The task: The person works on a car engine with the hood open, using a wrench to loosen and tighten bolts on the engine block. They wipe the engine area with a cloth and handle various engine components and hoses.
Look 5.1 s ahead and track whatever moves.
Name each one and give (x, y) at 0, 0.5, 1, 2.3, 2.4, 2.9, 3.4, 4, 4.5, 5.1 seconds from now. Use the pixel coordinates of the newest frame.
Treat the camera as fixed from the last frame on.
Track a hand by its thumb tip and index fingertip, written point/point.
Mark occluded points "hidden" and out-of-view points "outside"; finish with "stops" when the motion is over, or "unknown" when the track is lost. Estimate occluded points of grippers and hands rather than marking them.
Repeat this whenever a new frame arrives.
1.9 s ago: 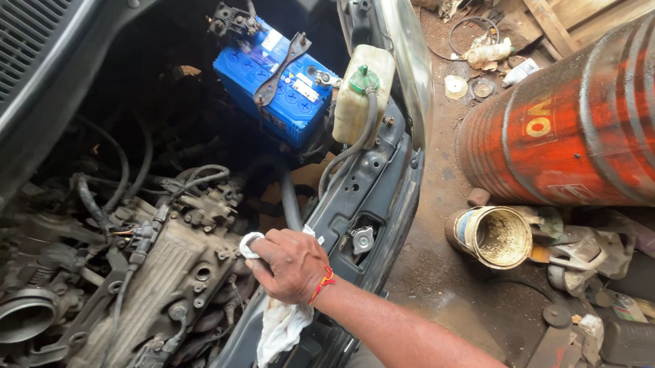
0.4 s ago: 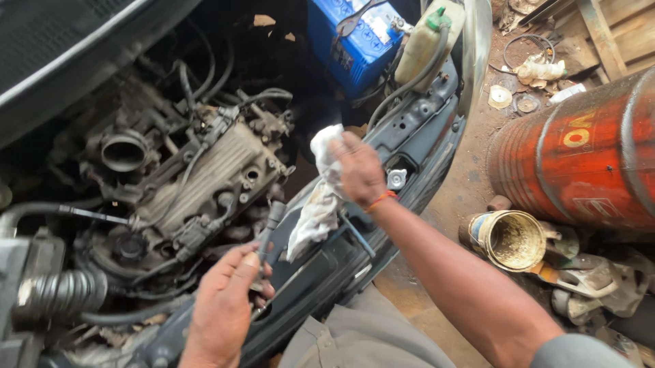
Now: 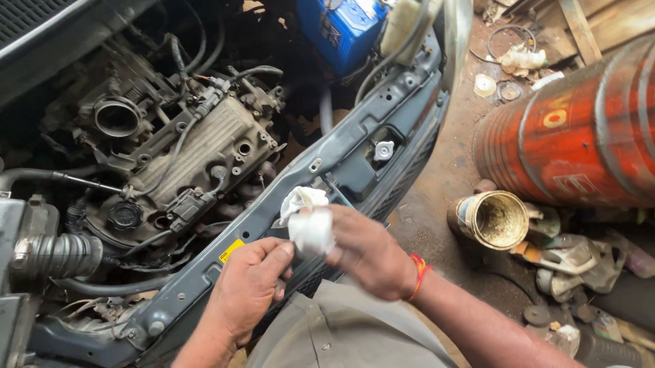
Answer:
white cloth rag: (307, 220) (354, 308) (357, 293) (358, 300) (358, 303) (351, 316) (348, 305) (288, 282) (231, 264) (224, 259)
spark plug boot tube with round cap: (292, 242) (334, 302) (308, 279) (334, 304) (327, 299) (322, 321) (321, 252) (300, 193) (249, 151) (249, 159)
left hand: (289, 248)/(298, 265) (330, 311)/(323, 303) (338, 294)/(322, 281) (357, 312)/(340, 291) (348, 302)/(332, 284) (312, 296)/(320, 267) (320, 285)/(290, 247) (274, 287)/(271, 274) (219, 241)/(210, 240) (210, 224)/(208, 221)
right hand: (332, 257)/(317, 234) (334, 272)/(321, 279) (361, 265)/(343, 263) (362, 255)/(345, 265) (362, 256)/(349, 279) (341, 322)/(335, 275) (352, 260)/(349, 255) (317, 215)/(326, 202) (257, 164)/(265, 149) (243, 159)/(253, 143)

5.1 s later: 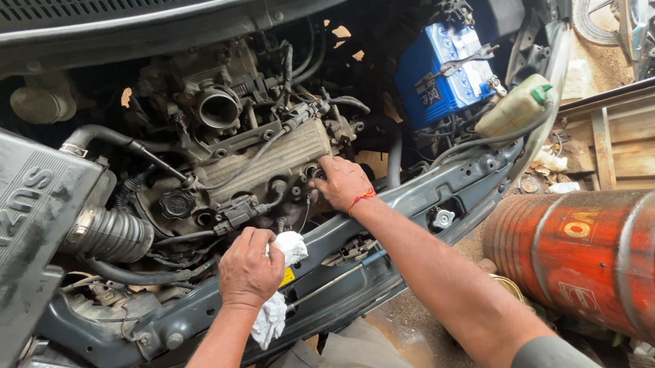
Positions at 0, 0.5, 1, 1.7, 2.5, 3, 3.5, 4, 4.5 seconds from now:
white cloth rag: (278, 286) (277, 281) (299, 251) (302, 244) (300, 239) (302, 235) (310, 235) stops
spark plug boot tube with round cap: (315, 183) (313, 179) (311, 175) (312, 170) stops
left hand: (272, 244)/(270, 240) (271, 238)/(275, 231) (304, 181)/(299, 180) (307, 176)/(305, 172) (309, 172)/(307, 168) (307, 171)/(303, 169) (306, 174)/(300, 178) (307, 172)/(301, 175) (309, 172)/(296, 181)
right hand: (311, 182)/(324, 169) (321, 178)/(326, 172) (318, 173)/(323, 169) stops

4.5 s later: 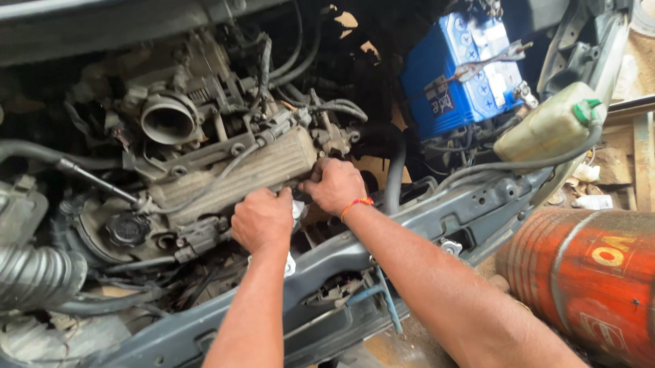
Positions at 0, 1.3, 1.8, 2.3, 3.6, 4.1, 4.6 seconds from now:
white cloth rag: (290, 264) (284, 290) outside outside (223, 275) (288, 264) (255, 248)
ignition lead with long black tube: (102, 185) (102, 185) (102, 185) (114, 189) hidden (254, 226) (236, 238)
left hand: (289, 190)/(274, 198) (305, 291)/(289, 297) outside/(206, 354) (135, 202)/(96, 201) (236, 276)/(241, 262) (231, 264)/(237, 259) (229, 276)/(226, 256)
right hand: (301, 186)/(318, 183) (298, 189)/(316, 183) outside outside (260, 290)/(230, 238) (294, 261)/(284, 257) (268, 250)/(253, 246)

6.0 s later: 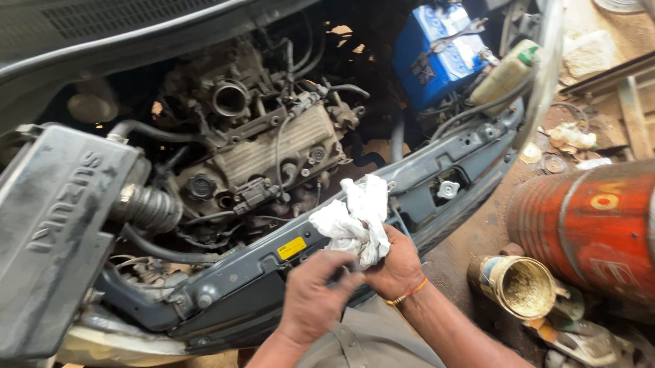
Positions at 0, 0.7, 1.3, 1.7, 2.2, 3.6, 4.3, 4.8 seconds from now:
white cloth rag: (354, 220) (327, 264) (354, 288) (352, 300) (348, 279) (356, 278) (343, 252) (346, 248)
ignition lead with long black tube: (283, 192) (283, 192) (283, 192) (283, 192) (283, 192) (285, 224) (323, 204) (322, 201)
small black rubber boot tip: (346, 272) (329, 270) (314, 268) (339, 266) hidden hidden (353, 223) (354, 219)
left hand: (357, 277)/(351, 257) (339, 286)/(346, 275) (326, 280)/(317, 256) (341, 277)/(319, 223) (305, 236)/(299, 224) (266, 160)/(271, 169) (289, 151)/(298, 149) (284, 151)/(294, 148)
right hand: (371, 221)/(351, 216) (353, 276)/(344, 267) (367, 276)/(356, 280) (352, 283)/(345, 254) (361, 262)/(357, 257) (367, 252)/(359, 249) (352, 232)/(351, 219) (354, 226)/(351, 214)

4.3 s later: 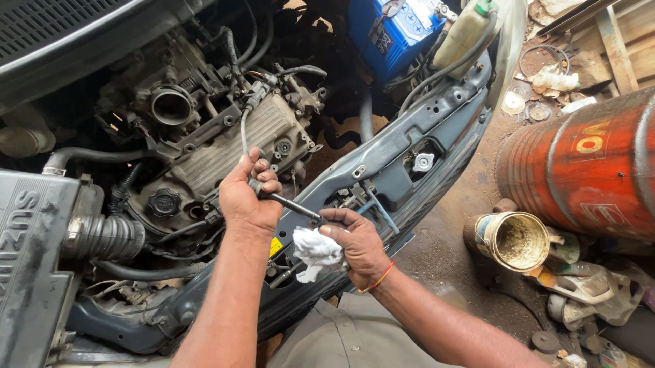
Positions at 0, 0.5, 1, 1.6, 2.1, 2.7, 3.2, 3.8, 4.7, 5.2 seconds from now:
white cloth rag: (317, 251) (319, 247) (318, 245) (317, 245) (313, 240) (311, 243) (306, 238) (305, 235) (295, 235) (289, 234)
ignition lead with long black tube: (291, 204) (288, 201) (289, 201) (288, 201) (290, 199) (288, 199) (289, 199) (282, 192) (276, 196) (270, 193)
small black rubber boot tip: (323, 220) (323, 216) (322, 215) (321, 215) (321, 212) (319, 211) (320, 211) (313, 203) (296, 215) (288, 207)
left hand: (245, 155)/(255, 152) (240, 156)/(251, 151) (239, 156)/(250, 151) (238, 155)/(248, 150) (239, 156)/(247, 152) (239, 157)/(248, 151) (241, 158)/(249, 152) (228, 147)/(234, 152) (245, 147)/(243, 139) (233, 141)/(236, 150)
right hand: (323, 229)/(321, 216) (324, 223)/(320, 211) (325, 222)/(318, 209) (324, 222)/(319, 210) (319, 221)/(318, 206) (322, 215)/(315, 208) (315, 215)/(313, 204) (319, 211)/(307, 198) (305, 221)/(298, 207) (297, 218)/(291, 199)

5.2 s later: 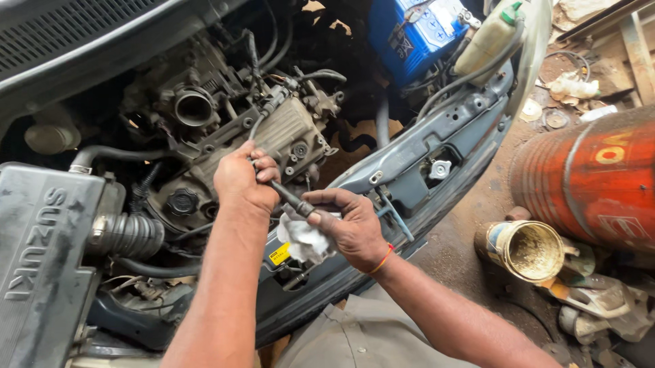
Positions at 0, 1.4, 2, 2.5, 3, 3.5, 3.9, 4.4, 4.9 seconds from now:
white cloth rag: (305, 237) (298, 236) (306, 245) (294, 249) (293, 266) (289, 248) (285, 263) (268, 239) (321, 124)
ignition lead with long black tube: (286, 194) (280, 196) (289, 192) (288, 193) (278, 195) (280, 194) (255, 209) (217, 186) (211, 194)
small black rubber boot tip: (305, 210) (296, 214) (306, 212) (302, 217) (298, 213) (295, 210) (273, 225) hidden hidden
left hand: (250, 140)/(253, 149) (248, 145)/(250, 132) (253, 138)/(251, 123) (262, 140)/(261, 122) (244, 136)/(244, 121) (246, 144)/(245, 134) (232, 176)/(242, 189) (217, 173)/(212, 169) (218, 186)/(209, 178)
right hand: (314, 221)/(308, 202) (305, 223)/(303, 215) (304, 228)/(308, 219) (305, 212)/(304, 223) (300, 219)/(295, 214) (289, 216)/(295, 221) (274, 230)/(275, 230) (258, 194)/(253, 189) (307, 89)/(294, 80)

